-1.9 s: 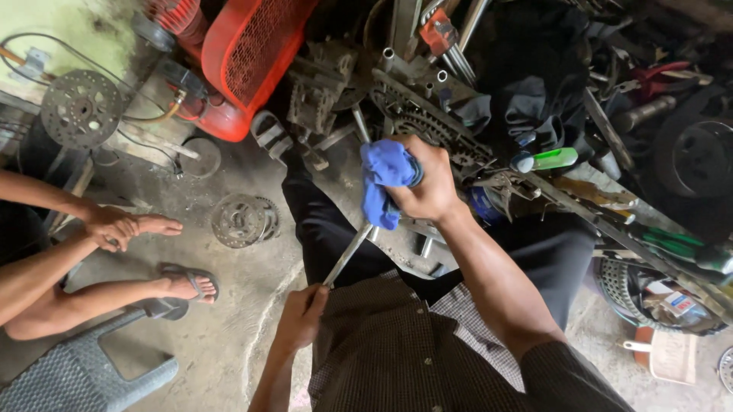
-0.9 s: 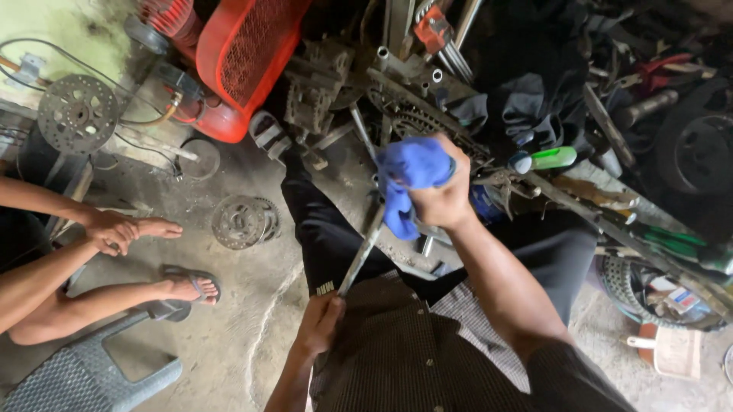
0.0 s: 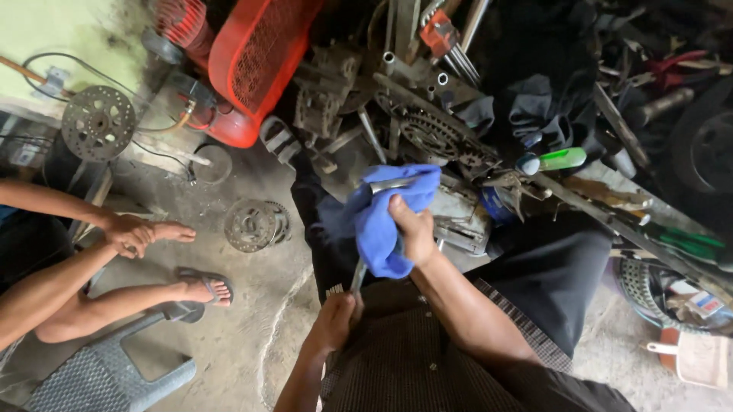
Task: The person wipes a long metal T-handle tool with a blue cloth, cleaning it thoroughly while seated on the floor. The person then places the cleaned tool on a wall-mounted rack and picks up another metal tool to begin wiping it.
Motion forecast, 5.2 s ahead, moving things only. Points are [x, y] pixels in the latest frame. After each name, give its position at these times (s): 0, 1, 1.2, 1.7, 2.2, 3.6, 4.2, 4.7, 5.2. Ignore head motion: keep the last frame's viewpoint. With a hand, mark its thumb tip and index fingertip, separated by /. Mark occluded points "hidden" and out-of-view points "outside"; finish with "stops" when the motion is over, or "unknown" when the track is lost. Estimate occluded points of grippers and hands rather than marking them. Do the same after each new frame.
blue cloth: [384, 217] [446, 188] [452, 171] [380, 187] [432, 167] [419, 164] [465, 118] [405, 203] [391, 229]
silver T-handle socket wrench: [362, 265] [365, 269] [342, 248] [350, 251] [345, 242] [380, 222] [421, 190] [393, 135] [294, 133]
left hand: [349, 292]/[348, 314] [326, 308]/[322, 335] [325, 298]/[324, 323] [339, 295]/[338, 302] [337, 294]/[339, 303] [346, 276]/[354, 288] [372, 282]/[375, 302] [349, 252]/[360, 253] [235, 92]/[278, 113]
right hand: [392, 197]/[379, 183] [451, 168]/[445, 148] [469, 159]/[455, 142] [382, 189]/[387, 167] [456, 157]/[439, 142] [413, 157]/[408, 141] [472, 97]/[454, 66] [393, 201]/[379, 172] [376, 229]/[361, 212]

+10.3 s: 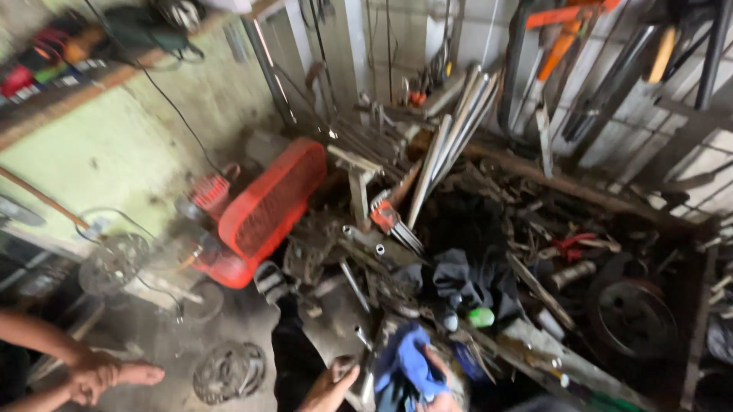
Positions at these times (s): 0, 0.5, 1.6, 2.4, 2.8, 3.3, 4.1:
blue cloth: hidden [378, 374] [399, 365] [395, 372] [394, 373] [396, 392] [391, 383]
left hand: [350, 374]/[346, 360] [367, 363]/[372, 356] [380, 391]/[375, 385] outside outside [301, 203]/[305, 217] [331, 141]/[330, 147]

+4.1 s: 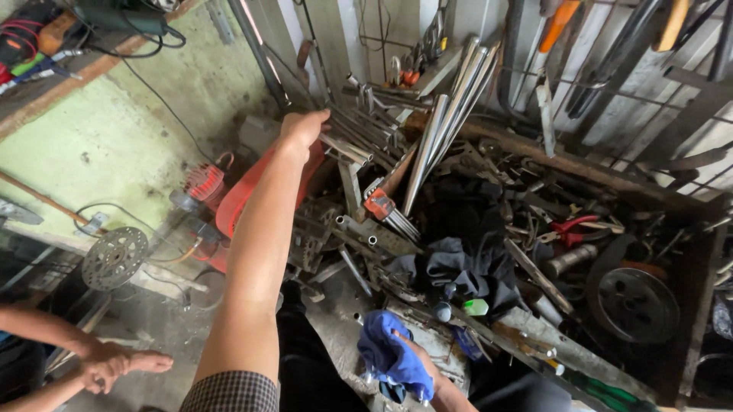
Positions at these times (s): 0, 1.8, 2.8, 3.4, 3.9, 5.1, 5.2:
blue cloth: [393, 355] [391, 346] [344, 363] [344, 318] [381, 404] [359, 343] [335, 342]
dark thin T-handle wrench: hidden [263, 205] [285, 348] [261, 381] [282, 363] [242, 386] [261, 397]
left hand: [326, 110]/[326, 117] [205, 105]/[228, 118] [320, 343]/[325, 334] [310, 346]/[304, 347] [320, 360]/[321, 354] [263, 361]/[267, 365] [286, 379]/[288, 384]
right hand: [397, 332]/[375, 330] [405, 324]/[384, 311] [334, 357]/[336, 339] [342, 335]/[351, 309] [352, 376]/[349, 349] [366, 331]/[358, 309] [336, 323]/[326, 301]

